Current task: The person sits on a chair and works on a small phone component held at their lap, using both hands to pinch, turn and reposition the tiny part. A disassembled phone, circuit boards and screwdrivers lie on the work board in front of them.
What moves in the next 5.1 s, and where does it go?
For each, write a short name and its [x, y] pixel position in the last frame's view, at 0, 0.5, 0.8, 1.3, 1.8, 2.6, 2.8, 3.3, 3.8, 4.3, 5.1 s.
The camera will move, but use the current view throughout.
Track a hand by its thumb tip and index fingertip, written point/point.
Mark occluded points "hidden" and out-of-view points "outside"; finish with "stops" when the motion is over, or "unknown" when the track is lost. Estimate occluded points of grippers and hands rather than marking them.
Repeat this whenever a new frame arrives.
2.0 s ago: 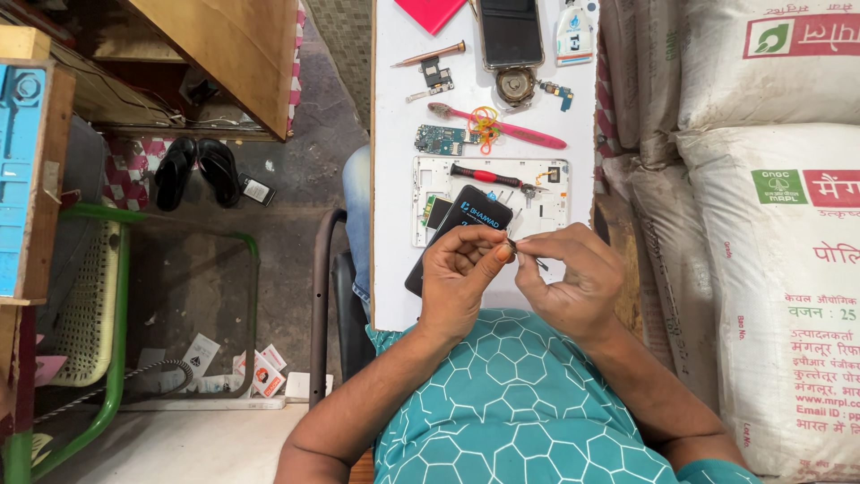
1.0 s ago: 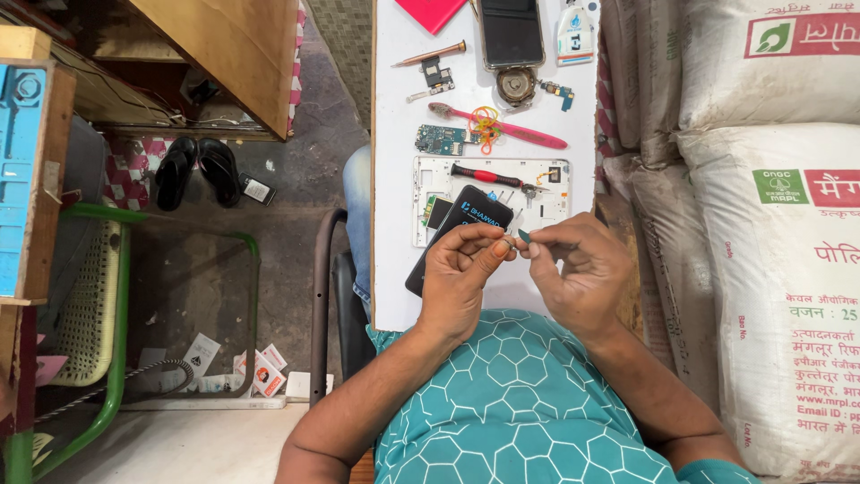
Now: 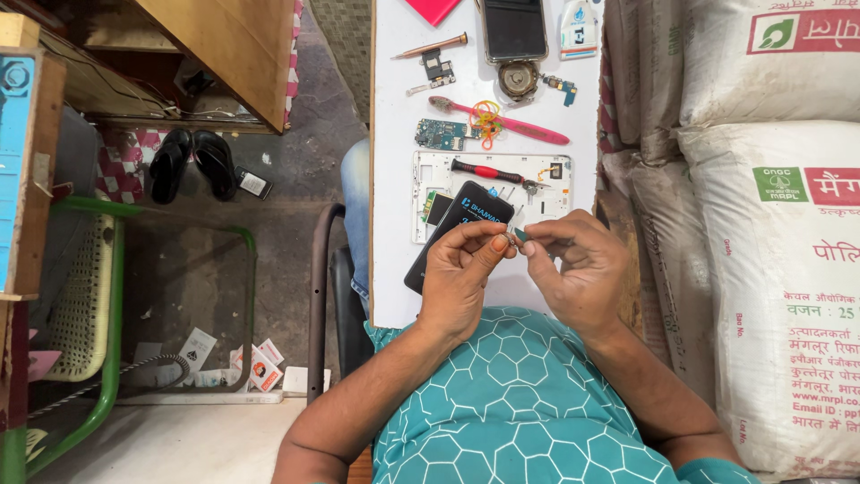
right hand: [527, 243]/[529, 227] [527, 249]/[531, 234] [525, 250]/[529, 235] [526, 247]/[530, 234] [524, 250]/[529, 236] [525, 249]/[530, 236] [533, 240]/[536, 223] [542, 234]/[530, 234] [517, 251]/[523, 237] stops

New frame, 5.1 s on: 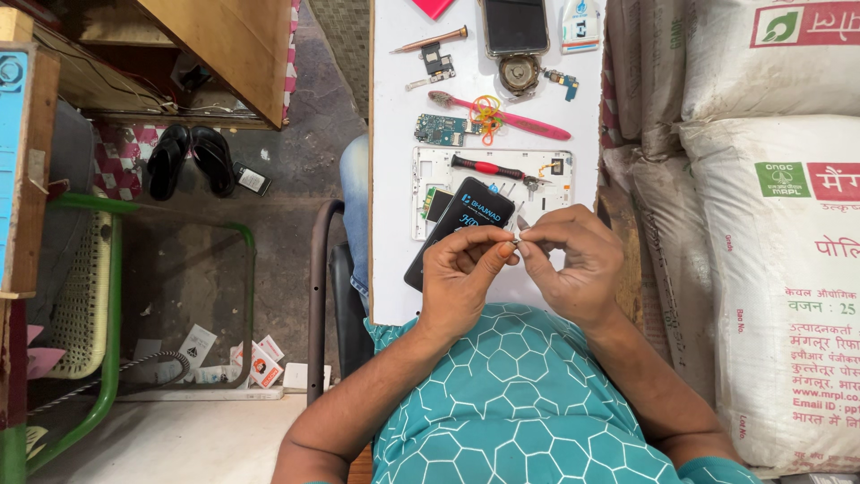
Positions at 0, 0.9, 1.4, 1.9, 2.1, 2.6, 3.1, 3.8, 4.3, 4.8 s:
right hand: [521, 244]/[527, 234] [520, 247]/[524, 239] [521, 252]/[518, 240] [521, 253]/[518, 238] [524, 259]/[521, 240] [521, 259]/[520, 241] [515, 261]/[517, 242] [528, 253]/[528, 240] stops

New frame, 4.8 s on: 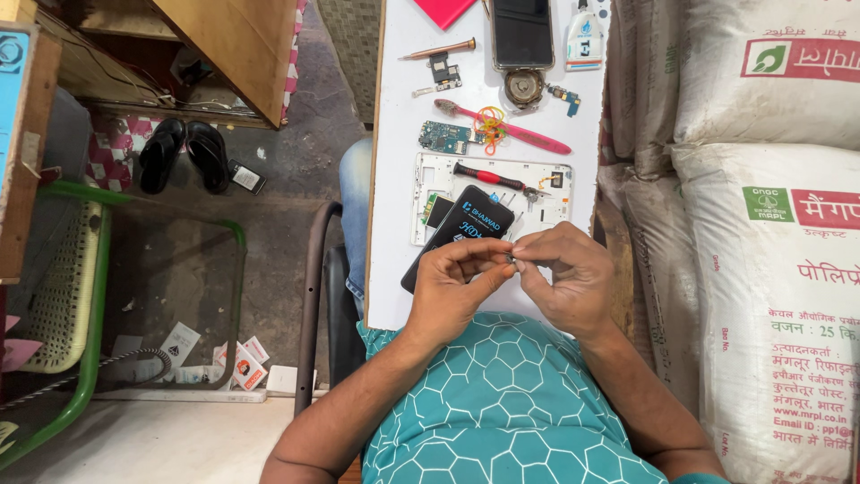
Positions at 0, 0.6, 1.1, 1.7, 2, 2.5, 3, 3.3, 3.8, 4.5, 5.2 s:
tiny silver phone component: [512, 261] [507, 256] [497, 246] [498, 248] [501, 249] [498, 247] [497, 248] [496, 246] [497, 248] [498, 252] [488, 244]
small dark green blade: [516, 259] [511, 256] [506, 244] [505, 246] [508, 242] [507, 247] [504, 250] [507, 245] [507, 246] [514, 244] [524, 232]
left hand: [510, 274]/[510, 248] [507, 272]/[510, 246] [488, 252]/[504, 236] [491, 251]/[508, 237] [493, 249]/[509, 239] [490, 251]/[506, 238] [490, 251]/[506, 238] [488, 251]/[505, 237] [487, 252]/[505, 239] [488, 254]/[507, 240] [482, 254]/[488, 233]
right hand: [520, 263]/[520, 254] [517, 261]/[523, 250] [514, 256]/[518, 242] [513, 255]/[516, 244] [515, 251]/[519, 243] [515, 255]/[520, 245] [509, 258]/[515, 249] [515, 253]/[520, 244] [513, 256]/[520, 245] [522, 251]/[530, 239] [530, 242]/[528, 222]

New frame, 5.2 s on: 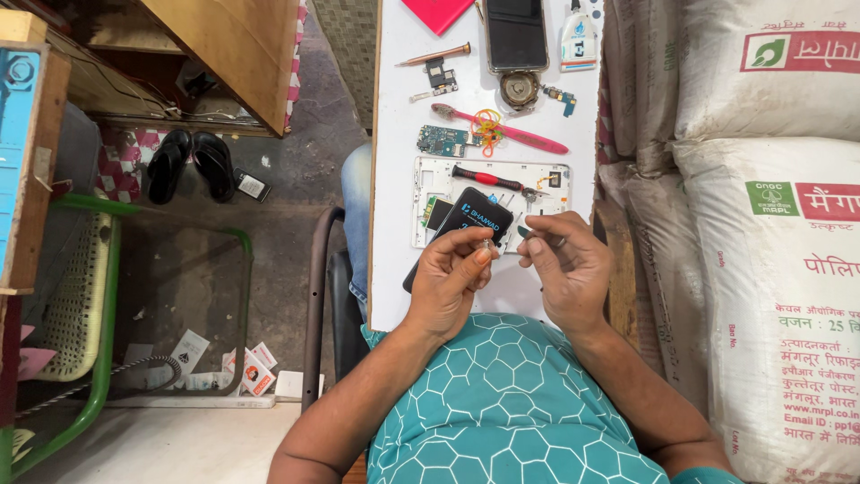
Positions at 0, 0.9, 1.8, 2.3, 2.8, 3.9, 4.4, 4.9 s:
tiny silver phone component: [489, 245] [503, 253] [507, 259] stops
small dark green blade: [524, 233] [514, 253] [516, 259] [512, 260] [512, 259] [519, 258] stops
left hand: [483, 255]/[488, 234] [502, 268]/[504, 238] [505, 271]/[507, 247] [504, 272]/[504, 248] [505, 271]/[506, 250] [506, 269]/[512, 243] stops
right hand: [530, 242]/[528, 222] [523, 256]/[519, 247] [525, 259]/[521, 250] [523, 260]/[519, 252] [522, 262]/[517, 254] [530, 259]/[526, 252] stops

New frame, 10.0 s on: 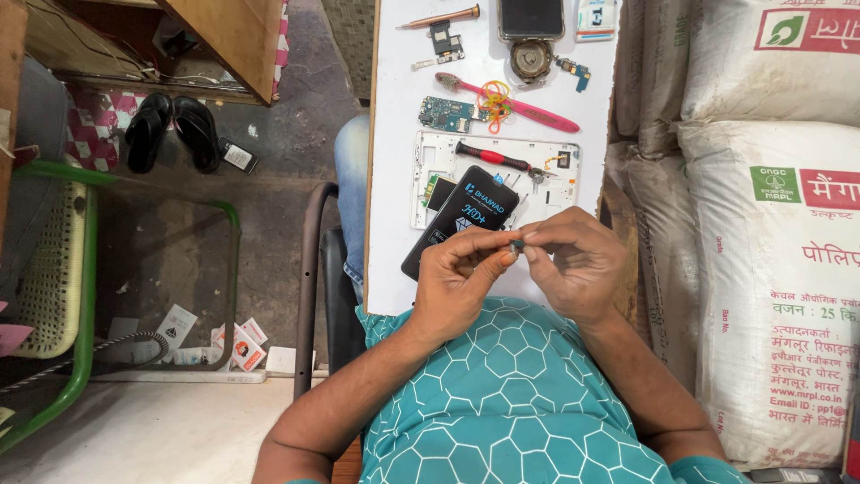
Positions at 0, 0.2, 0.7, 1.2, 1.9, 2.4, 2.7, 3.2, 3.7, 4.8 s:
right hand: [530, 247]/[532, 237] [530, 251]/[533, 241] [532, 239]/[530, 216] [526, 241]/[525, 232] [537, 235]/[539, 229] [515, 251]/[520, 234] [517, 249]/[522, 234] [515, 251]/[520, 237] [514, 251]/[521, 236] [514, 251]/[523, 244]

